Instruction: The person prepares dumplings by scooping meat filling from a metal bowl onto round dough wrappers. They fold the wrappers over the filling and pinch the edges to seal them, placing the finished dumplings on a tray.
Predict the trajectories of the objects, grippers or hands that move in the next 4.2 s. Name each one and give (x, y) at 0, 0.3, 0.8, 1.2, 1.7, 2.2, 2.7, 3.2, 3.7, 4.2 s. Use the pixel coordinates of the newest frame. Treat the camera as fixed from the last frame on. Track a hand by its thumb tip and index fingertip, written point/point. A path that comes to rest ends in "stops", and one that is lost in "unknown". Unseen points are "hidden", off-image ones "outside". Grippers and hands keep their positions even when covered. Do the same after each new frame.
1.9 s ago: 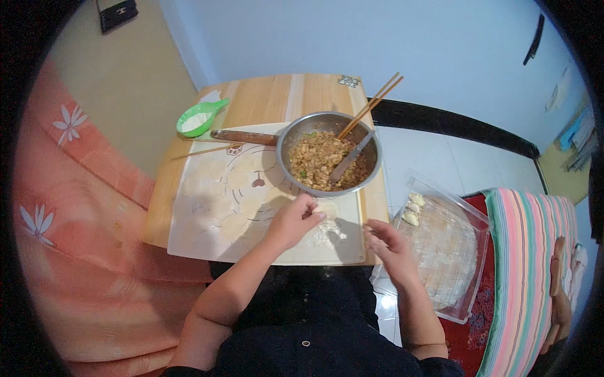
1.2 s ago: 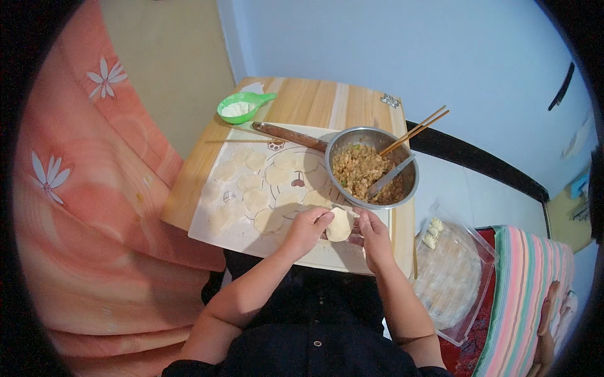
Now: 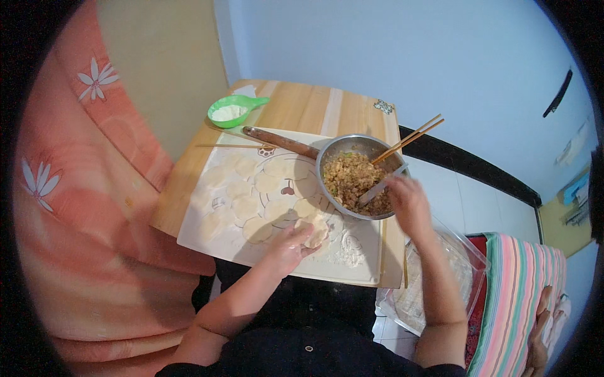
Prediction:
flat metal filling spatula: (381, 187) (380, 192) (373, 199) (372, 196) (381, 207) (387, 202) (361, 226) (374, 200) (360, 201) (366, 193)
round dough dumpling wrapper: (314, 230) (304, 225) (306, 226) (304, 228) (302, 229) (312, 227) (334, 218) (319, 223) (312, 223) (314, 221)
left hand: (309, 224)/(319, 221) (296, 218)/(307, 215) (297, 216)/(311, 215) (296, 218)/(309, 217) (295, 221)/(307, 218) (302, 218)/(317, 214) (319, 200)/(338, 197) (303, 210)/(321, 209) (295, 209)/(310, 206) (300, 209)/(317, 208)
right hand: (394, 195)/(387, 182) (404, 181)/(397, 180) (384, 197)/(385, 199) (390, 201)/(388, 196) (405, 196)/(398, 200) (414, 196)/(404, 199) (391, 253)/(388, 238) (396, 213)/(394, 202) (382, 202)/(376, 201) (393, 191)/(384, 193)

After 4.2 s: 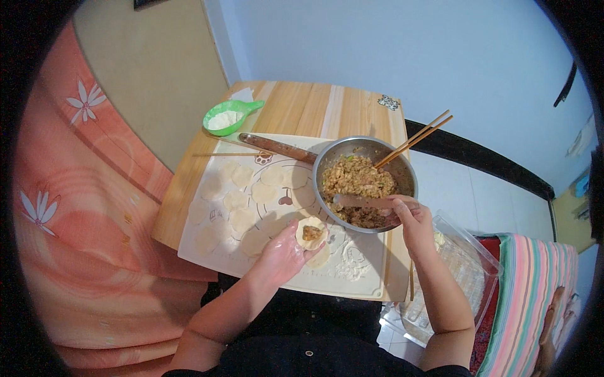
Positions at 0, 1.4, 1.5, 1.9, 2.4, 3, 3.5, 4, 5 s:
flat metal filling spatula: (366, 202) (363, 235) (352, 244) (341, 259) (384, 220) (389, 225) stops
round dough dumpling wrapper: (311, 233) (324, 234) (324, 236) (322, 238) (316, 244) (331, 267) (329, 269) (327, 272) (320, 275)
left hand: (295, 221)/(314, 219) (309, 221)/(327, 218) (308, 223)/(327, 219) (305, 224)/(331, 224) (303, 231)/(323, 230) (319, 250)/(342, 250) (327, 270)/(341, 260) (326, 274)/(341, 264) (325, 289)/(326, 259)
right hand: (396, 199)/(386, 201) (394, 258)/(388, 246) (385, 271)/(380, 260) (368, 297)/(365, 285) (401, 246)/(400, 234) (359, 291)/(353, 289) (341, 293)/(334, 288) (336, 293)/(332, 285) (333, 279)/(335, 272)

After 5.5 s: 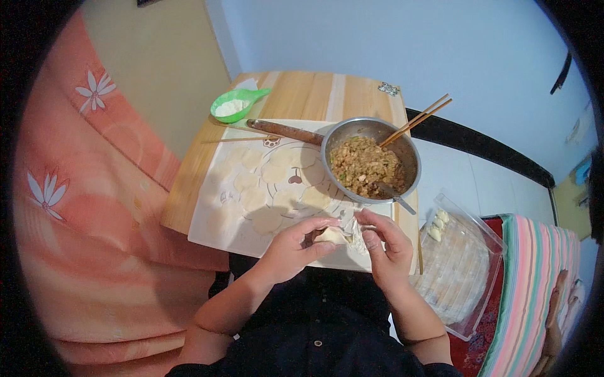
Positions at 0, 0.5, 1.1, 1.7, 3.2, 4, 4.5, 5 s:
round dough dumpling wrapper: (331, 237) (332, 234) (335, 240) (337, 247) (352, 250) (356, 237) (348, 238) (351, 241)
left hand: (333, 247)/(337, 223) (332, 243)/(334, 221) (334, 251)/(338, 228) (340, 260)/(345, 232) (353, 262)/(353, 244) (358, 254)/(359, 214) (353, 253)/(354, 216) (350, 250)/(355, 229)
right hand: (356, 236)/(360, 219) (351, 240)/(353, 234) (352, 245)/(354, 236) (357, 250)/(359, 241) (369, 250)/(370, 243) (370, 241)/(368, 236) (360, 248)/(360, 235) (362, 242)/(364, 236)

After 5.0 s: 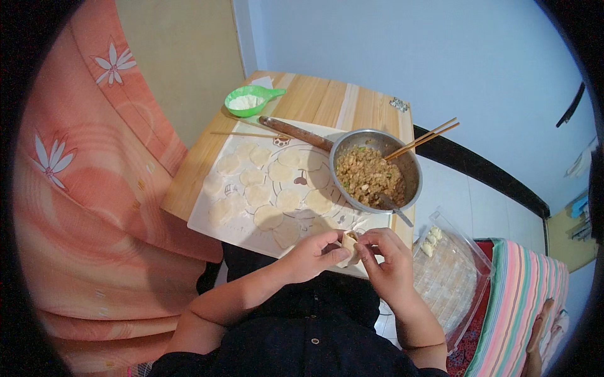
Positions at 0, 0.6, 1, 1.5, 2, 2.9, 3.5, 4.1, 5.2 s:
round dough dumpling wrapper: (349, 245) (346, 244) (348, 248) (349, 251) (345, 252) (338, 247) (345, 248) (345, 242) (336, 243)
left hand: (348, 253)/(354, 235) (348, 255)/(355, 234) (348, 252)/(357, 238) (347, 252)/(354, 237) (343, 249)/(352, 239) (336, 237)/(345, 230) (341, 243)/(348, 231) (341, 241)/(349, 225) (345, 248)/(350, 230)
right hand: (360, 247)/(363, 241) (357, 249)/(356, 240) (359, 251)/(362, 241) (355, 245)/(361, 235) (351, 240)/(351, 227) (350, 238)/(348, 223) (354, 241)/(352, 221) (353, 242)/(357, 220) (354, 243)/(364, 220)

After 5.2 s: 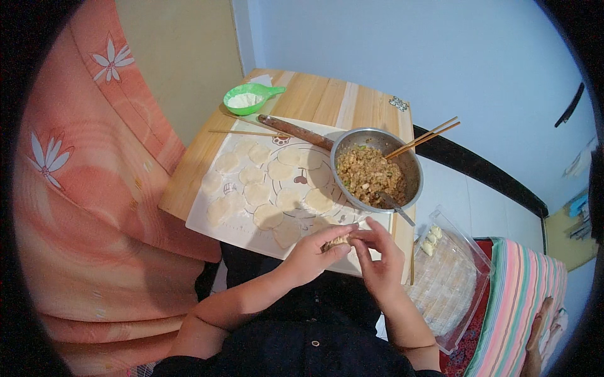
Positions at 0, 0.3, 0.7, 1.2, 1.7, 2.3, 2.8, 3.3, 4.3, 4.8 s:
round dough dumpling wrapper: (338, 242) (339, 243) (341, 236) (345, 245) (356, 249) (401, 258) (421, 250) (422, 249) (421, 259) (421, 259)
round dough dumpling wrapper: (319, 200) (319, 200) (319, 200) (319, 200) (319, 200) (319, 200) (319, 200) (319, 200) (324, 201) (335, 226)
left hand: (347, 247)/(352, 229) (345, 246)/(352, 233) (321, 213)/(354, 221) (331, 223)/(356, 228) (341, 234)/(337, 216) (320, 232)/(324, 216) (320, 231)/(325, 218) (320, 235)/(325, 221) (319, 197)/(320, 190) (333, 215)/(336, 209)
right hand: (356, 242)/(366, 219) (354, 247)/(364, 226) (349, 254)/(359, 232) (347, 259)/(364, 228) (357, 258)/(361, 235) (406, 254)/(399, 247) (417, 262)/(419, 250) (416, 260)/(418, 250) (364, 238)/(366, 229) (348, 219)/(344, 217)

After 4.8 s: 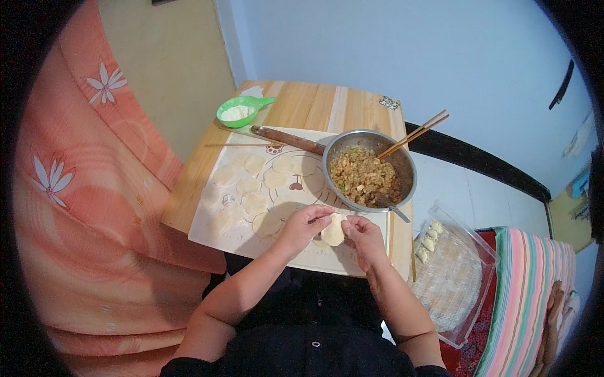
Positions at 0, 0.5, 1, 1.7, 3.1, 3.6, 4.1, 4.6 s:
flat metal filling spatula: (393, 207) (393, 207) (393, 207) (393, 207) (376, 201) (376, 186) (376, 199) (383, 204)
round dough dumpling wrapper: (333, 229) (343, 227) (344, 226) (339, 229) (315, 218) stops
left hand: (330, 218)/(333, 212) (332, 224)/(331, 212) (334, 232)/(331, 217) (321, 221)/(348, 219) (303, 209)/(315, 207) (302, 209)/(315, 208) (303, 210)/(316, 209) (306, 212)/(319, 210)
right hand: (345, 221)/(342, 220) (356, 217)/(353, 213) (348, 233)/(353, 216) (349, 233)/(351, 220) (399, 205)/(396, 202) (397, 198)/(395, 194) (401, 208)/(397, 205) (410, 206)/(400, 207)

